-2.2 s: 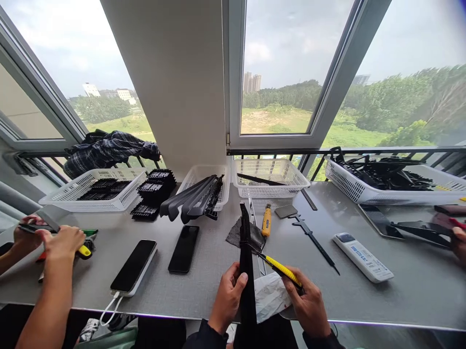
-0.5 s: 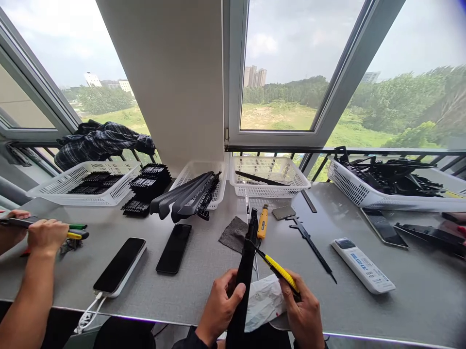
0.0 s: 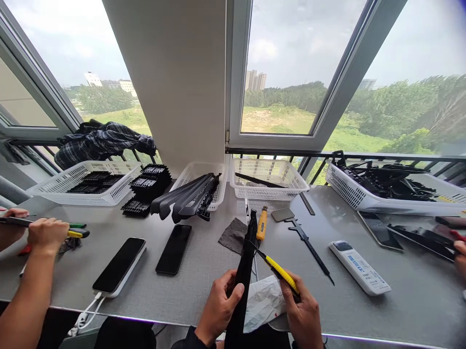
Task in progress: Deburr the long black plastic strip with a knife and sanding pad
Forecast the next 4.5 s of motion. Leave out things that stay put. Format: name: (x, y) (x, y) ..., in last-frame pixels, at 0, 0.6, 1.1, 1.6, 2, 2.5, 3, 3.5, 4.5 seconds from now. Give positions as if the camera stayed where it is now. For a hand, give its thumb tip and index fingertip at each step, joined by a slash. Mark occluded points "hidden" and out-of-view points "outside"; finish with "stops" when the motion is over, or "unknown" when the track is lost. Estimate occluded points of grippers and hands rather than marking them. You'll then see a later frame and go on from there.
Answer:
long black plastic strip: (244, 274) (241, 274) (239, 271) (241, 269) (238, 273) (238, 247) (237, 246) (236, 250) (241, 256)
yellow-handled utility knife: (278, 269) (291, 257) (277, 261) (267, 260) stops
small gray sanding pad: (282, 214) (282, 214) (282, 214) (282, 214) (280, 213) (250, 219) (252, 224) (249, 221) (260, 216)
left hand: (245, 283)/(249, 281) (241, 281)/(246, 279) (240, 277)/(245, 274) (241, 278)/(246, 274) (237, 286)/(237, 266) (245, 233)/(245, 231) (244, 238)/(247, 232) (243, 238)/(247, 230) (251, 245)/(254, 232)
right hand: (281, 280)/(279, 274) (295, 266)/(292, 257) (283, 267)/(280, 262) (283, 257)/(281, 245) (275, 216)/(280, 207) (252, 227)/(246, 214) (254, 231)/(247, 222) (249, 223)/(246, 215) (256, 221)/(267, 200)

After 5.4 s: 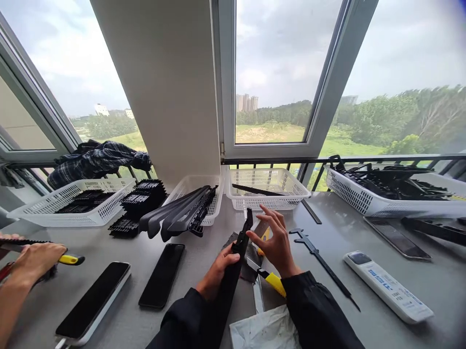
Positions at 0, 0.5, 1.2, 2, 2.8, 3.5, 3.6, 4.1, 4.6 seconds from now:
small gray sanding pad: (258, 231) (260, 226) (258, 224) (262, 224) (248, 231) (245, 233) stops
left hand: (241, 254)/(248, 245) (241, 257)/(249, 244) (242, 258)/(249, 243) (248, 263)/(254, 250) (249, 258)/(254, 244) (247, 254)/(253, 244) (247, 254)/(253, 243) (248, 256)/(253, 245) (245, 254)/(249, 240)
right hand: (249, 228)/(255, 218) (251, 225)/(263, 221) (255, 227)/(259, 220) (258, 225)/(262, 220) (244, 233)/(249, 225) (241, 234)/(248, 225) (241, 235)/(248, 224) (241, 235)/(249, 222) (242, 235)/(249, 220)

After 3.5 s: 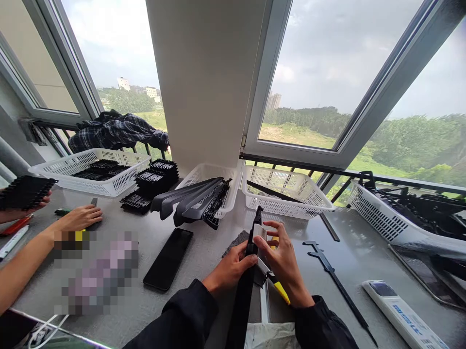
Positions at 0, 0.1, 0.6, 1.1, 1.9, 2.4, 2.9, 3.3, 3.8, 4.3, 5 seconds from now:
long black plastic strip: (246, 277) (245, 276) (244, 280) (244, 273) (245, 269) (244, 266) (255, 267) (255, 262) (255, 265) (254, 266) (251, 267)
small gray sanding pad: (261, 234) (259, 233) (259, 236) (260, 236) (254, 237) (254, 243) (258, 237) (255, 234) (251, 236) (255, 236) (277, 230)
left hand: (261, 256)/(266, 246) (261, 256)/(265, 244) (262, 258)/(265, 247) (259, 255)/(262, 241) (246, 245)/(254, 235) (243, 234)/(247, 228) (250, 242)/(253, 231) (251, 243)/(255, 230) (254, 246)/(255, 260) (254, 246)/(255, 259) (258, 248)/(261, 256)
right hand: (256, 233)/(262, 225) (255, 234)/(262, 223) (255, 234)/(263, 222) (256, 234)/(263, 220) (251, 242)/(254, 230) (251, 248)/(252, 237) (255, 237)/(256, 232) (255, 236)/(254, 234) (252, 238)/(252, 231) (251, 242)/(253, 231) (272, 228)/(273, 221)

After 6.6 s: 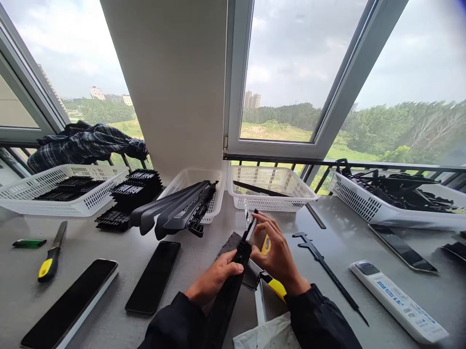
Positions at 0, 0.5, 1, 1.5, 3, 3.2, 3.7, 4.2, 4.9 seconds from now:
long black plastic strip: (233, 280) (235, 282) (233, 282) (230, 283) (228, 287) (229, 285) (232, 286) (236, 281) (243, 281)
small gray sanding pad: (256, 234) (261, 234) (242, 245) (248, 244) (253, 233) (250, 237) (253, 230) (269, 232) (249, 234)
left hand: (247, 269)/(253, 264) (248, 272)/(256, 263) (248, 257)/(252, 250) (242, 271)/(247, 259) (237, 270)/(248, 259) (237, 268)/(240, 261) (241, 273)/(253, 258) (245, 274)/(256, 253) (250, 282)/(258, 266)
right hand: (257, 249)/(256, 239) (261, 246)/(260, 238) (239, 253)/(239, 237) (247, 251)/(242, 237) (252, 239)/(251, 227) (247, 241)/(246, 229) (249, 232)/(253, 225) (258, 227)/(267, 227) (244, 236)/(250, 231)

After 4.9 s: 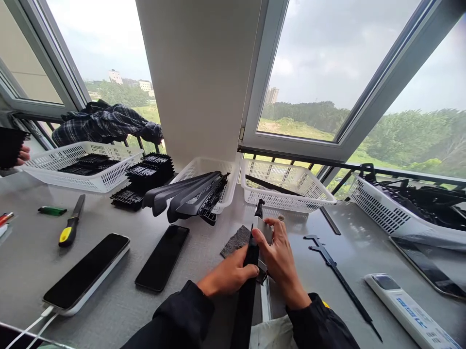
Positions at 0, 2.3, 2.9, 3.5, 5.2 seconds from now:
long black plastic strip: (250, 271) (254, 262) (256, 264) stops
left hand: (257, 274)/(266, 259) (267, 265)/(262, 233) (266, 261)/(263, 231) (265, 256)/(259, 232) (267, 265)/(265, 238)
right hand: (255, 228)/(260, 224) (255, 231)/(257, 239) stops

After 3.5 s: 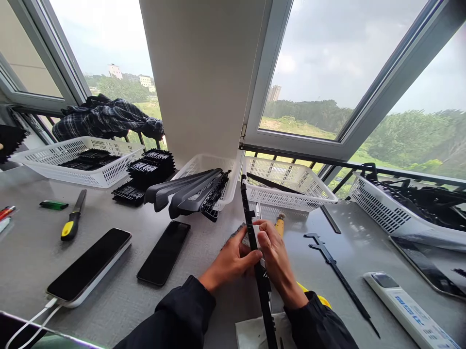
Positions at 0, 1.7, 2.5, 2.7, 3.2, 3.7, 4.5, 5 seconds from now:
left hand: (267, 253)/(260, 229) (268, 262)/(266, 236) (267, 256)/(262, 235) (265, 252)/(260, 229) (263, 247)/(255, 227) (263, 249)/(254, 225) (267, 257)/(262, 232) (254, 240)/(258, 229)
right hand: (259, 230)/(257, 239) (258, 228)/(259, 236) (255, 233)/(255, 240) (257, 228)/(258, 232) (249, 237)/(259, 245) (254, 231)/(259, 246) (258, 228)/(260, 239) (260, 227)/(260, 223)

